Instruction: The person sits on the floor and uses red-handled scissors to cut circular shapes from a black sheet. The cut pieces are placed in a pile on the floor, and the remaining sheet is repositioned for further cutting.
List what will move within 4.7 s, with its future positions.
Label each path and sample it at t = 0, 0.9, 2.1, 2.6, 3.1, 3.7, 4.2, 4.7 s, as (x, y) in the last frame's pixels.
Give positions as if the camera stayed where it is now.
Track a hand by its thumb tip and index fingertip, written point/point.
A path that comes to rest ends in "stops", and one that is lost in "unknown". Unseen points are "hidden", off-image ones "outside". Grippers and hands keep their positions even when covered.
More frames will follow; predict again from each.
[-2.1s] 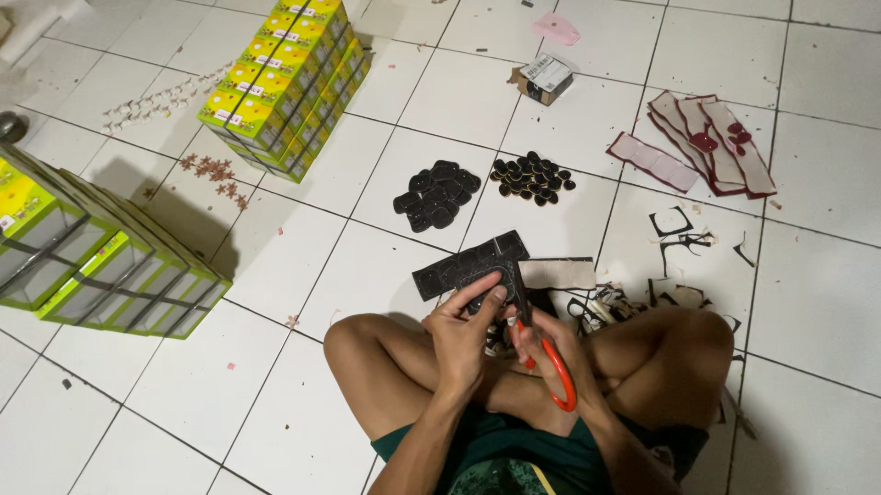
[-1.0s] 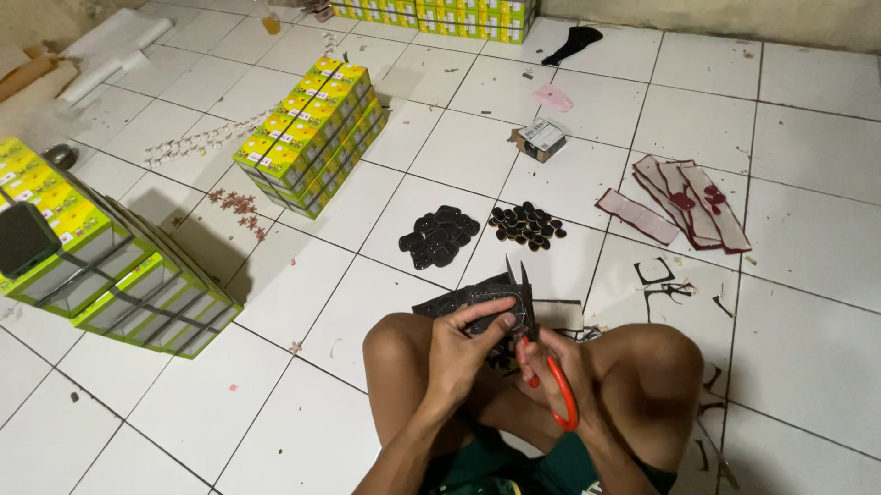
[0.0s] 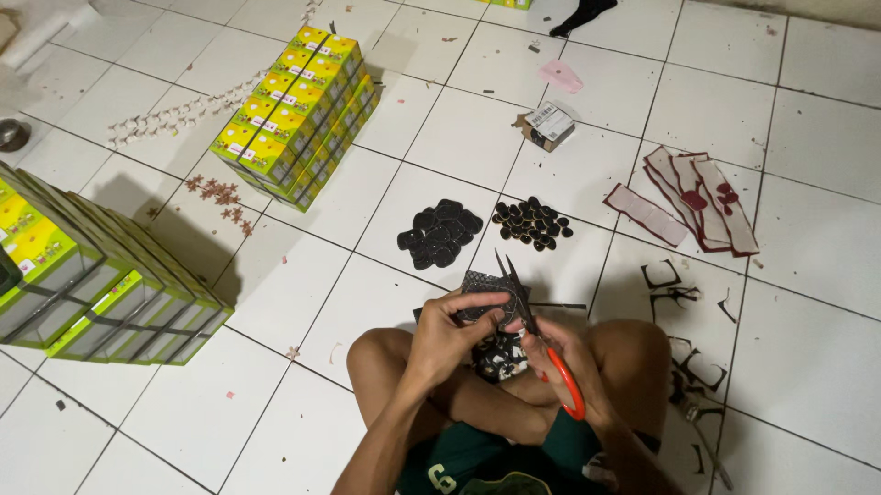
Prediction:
red-handled scissors: (540, 338) (529, 329) (538, 344) (540, 344) (543, 343) (544, 347) (542, 352) (524, 352)
black patch piece: (489, 298) (479, 282) (489, 289) (497, 298) (502, 306) (499, 303) (488, 298) (477, 302)
left hand: (498, 316)/(506, 294) (493, 296)/(489, 274) (494, 298)/(494, 278) (504, 308)/(503, 286) (508, 316)/(512, 296) (494, 318)/(504, 297) (487, 313)/(501, 295) (487, 308)/(480, 289)
right hand: (525, 338)/(511, 334) (512, 329)/(500, 319) (521, 341)/(510, 341) (524, 339)/(512, 342) (527, 340)/(520, 347) (527, 343)/(519, 346) (526, 352)/(527, 364) (512, 349)/(495, 339)

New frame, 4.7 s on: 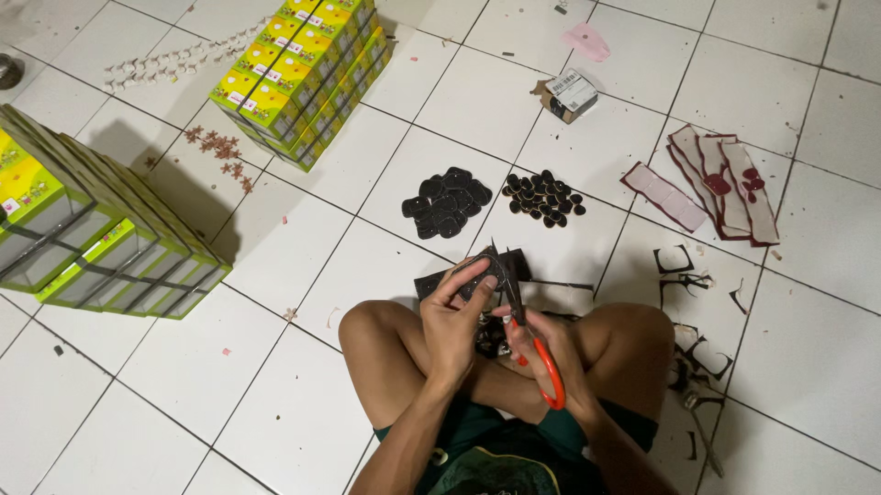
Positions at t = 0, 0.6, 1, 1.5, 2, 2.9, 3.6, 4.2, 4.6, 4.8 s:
red-handled scissors: (526, 330) (534, 330) (536, 333) (539, 328) (543, 331) (543, 330) (543, 333) (542, 323) (549, 322) (564, 319)
black patch piece: (482, 276) (492, 280) (491, 283) (498, 292) (497, 294) (492, 282) (487, 275) (478, 271) (481, 275) (455, 264)
left hand: (491, 283)/(485, 263) (500, 290)/(496, 269) (500, 295)/(499, 275) (508, 304)/(515, 281) (505, 306)/(516, 286) (490, 302)/(506, 277) (480, 297)/(484, 229) (477, 290)/(467, 244) (480, 293)/(468, 248) (459, 272)/(451, 246)
right hand: (514, 326)/(497, 316) (520, 326)/(509, 325) (520, 331)/(515, 335) (525, 331)/(519, 334) (527, 329)/(515, 325) (526, 328)/(518, 322) (527, 332)/(527, 342) (514, 332)/(545, 304) (529, 324)/(542, 309) (550, 315)/(546, 323)

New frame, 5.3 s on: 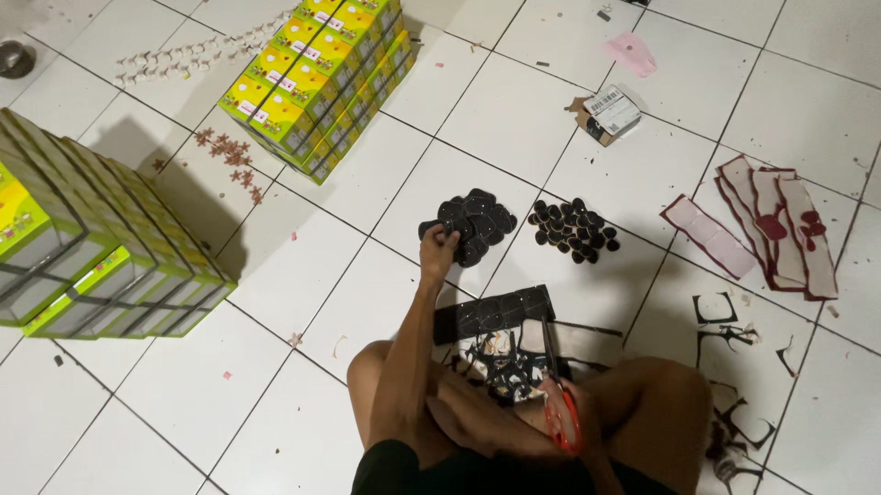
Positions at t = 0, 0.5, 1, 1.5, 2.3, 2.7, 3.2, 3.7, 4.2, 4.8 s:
red-handled scissors: (556, 384) (552, 379) (548, 374) (549, 348) (547, 397) (538, 387) (545, 389) (544, 389) (549, 390) (557, 394)
black patch piece: hidden hidden hidden (516, 354) (476, 287) (494, 300) (494, 309) (510, 328) (517, 335) (518, 345)
black sheet with white backing: (542, 338) (542, 338) (577, 336) hidden hidden hidden hidden hidden hidden (571, 358)
left hand: (459, 230)/(445, 221) (478, 261)/(481, 250) (540, 335)/(542, 326) (500, 348)/(478, 324) (471, 292)/(462, 266) (497, 314)/(491, 290) (502, 324)/(496, 299) (520, 340)/(519, 317) (524, 350)/(522, 324) (520, 355)/(526, 335)
right hand: (546, 384)/(546, 401) (552, 369)/(535, 380) (525, 366)/(525, 369) (523, 359)/(524, 339) (537, 389)/(523, 390) (527, 388)/(509, 376) (528, 383)/(516, 384) (535, 375)/(513, 372) (543, 385)/(526, 394) (543, 397)/(532, 384)

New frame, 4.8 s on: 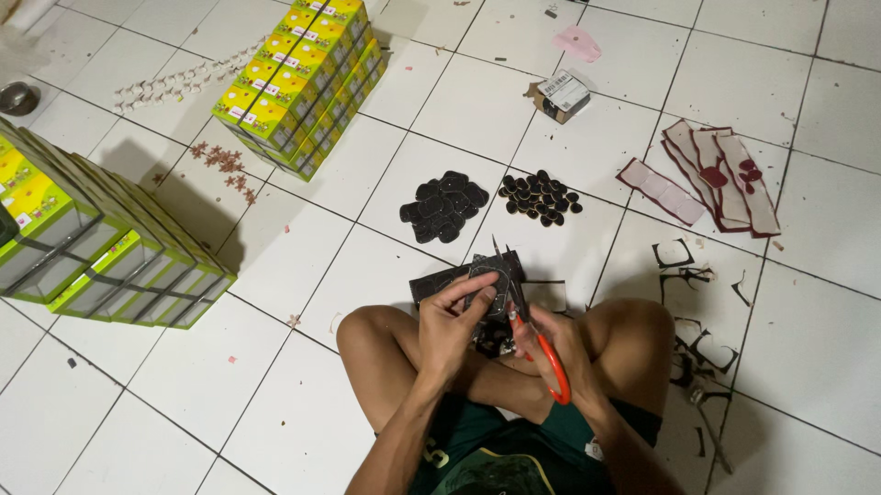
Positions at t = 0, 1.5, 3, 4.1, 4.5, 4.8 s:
black patch piece: (490, 283) (493, 264) (495, 282) (481, 259) stops
left hand: (492, 292)/(496, 274) (490, 273)/(488, 253) (508, 287)/(510, 267) (496, 267)/(491, 251) (506, 276)/(502, 256) (502, 277)/(496, 256)
right hand: (516, 326)/(509, 324) (517, 316)/(518, 327) (525, 311)/(516, 316) (515, 311)/(504, 305) (520, 307)/(507, 298) (520, 312)/(508, 309)

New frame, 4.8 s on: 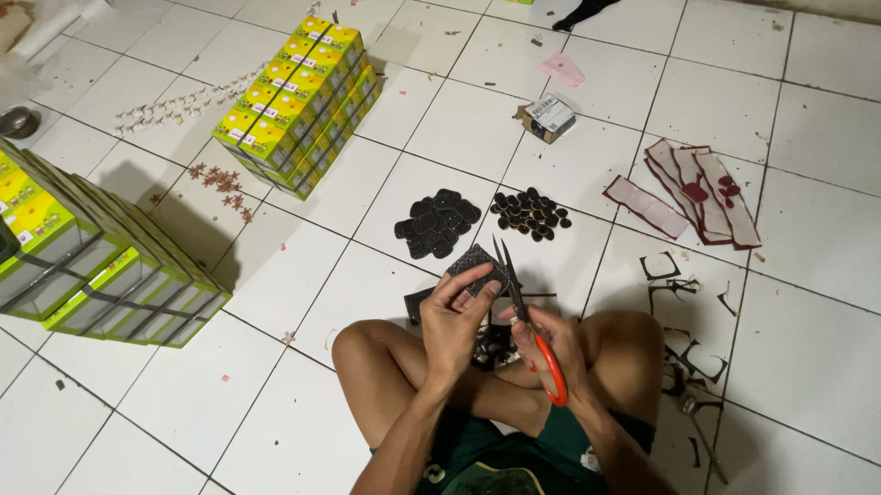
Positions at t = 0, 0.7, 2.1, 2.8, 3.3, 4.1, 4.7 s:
black patch piece: (478, 272) (483, 277) (495, 291) (494, 291) (486, 283) (484, 295) (486, 293)
left hand: (495, 288)/(488, 268) (496, 297)/(495, 275) (495, 302)/(499, 282) (492, 299)/(501, 282) (483, 290)/(489, 273) (496, 301)/(492, 281) (498, 302)/(494, 283)
right hand: (512, 322)/(501, 320) (516, 336)/(511, 334) (521, 333)/(507, 324) (526, 335)/(517, 335) (519, 335)/(523, 348) (514, 338)/(502, 331) (517, 338)/(510, 345)

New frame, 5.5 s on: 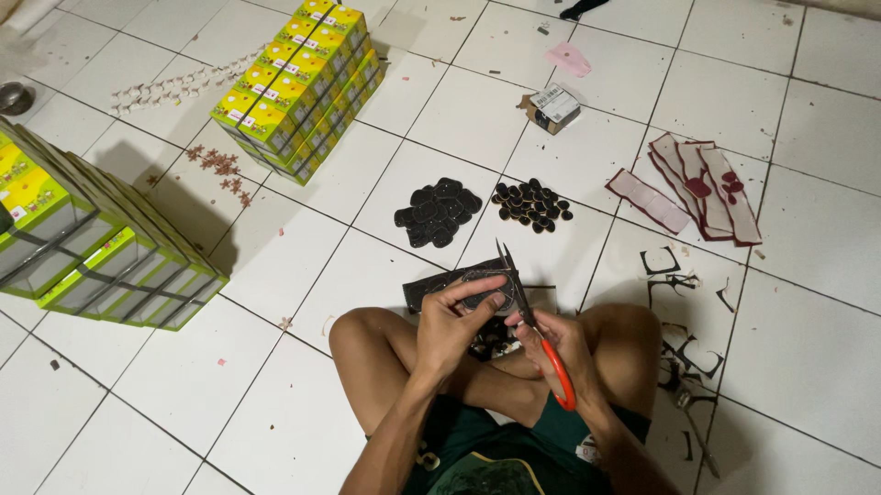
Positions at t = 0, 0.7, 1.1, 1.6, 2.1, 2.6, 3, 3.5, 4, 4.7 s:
red-handled scissors: (534, 330) (535, 332) (536, 327) (538, 331) (537, 332) (525, 351) (527, 353) (530, 346) (544, 334) (551, 318)
black patch piece: (487, 290) (481, 279) (488, 284) (485, 277) (477, 277) (408, 242) (415, 216) stops
black sheet with white backing: (538, 298) (538, 298) (538, 298) (538, 298) (538, 298) (538, 298) (538, 298) (538, 298) (515, 346) (506, 327)
left hand: (499, 301)/(501, 282) (489, 294)/(498, 277) (494, 302)/(503, 282) (482, 303)/(496, 279) (474, 301)/(492, 284) (415, 238)/(390, 222) (426, 214)/(399, 196) (510, 304)/(503, 278) (517, 341)/(514, 329) (485, 312)/(490, 307)
right hand: (519, 326)/(510, 326) (517, 329)/(512, 331) (519, 326)/(510, 324) (522, 331)/(516, 332) (522, 333)/(522, 341) (522, 335)/(514, 352) (531, 334)/(516, 354) (539, 324)/(512, 341) (521, 321)/(526, 319) (537, 328)/(539, 304)

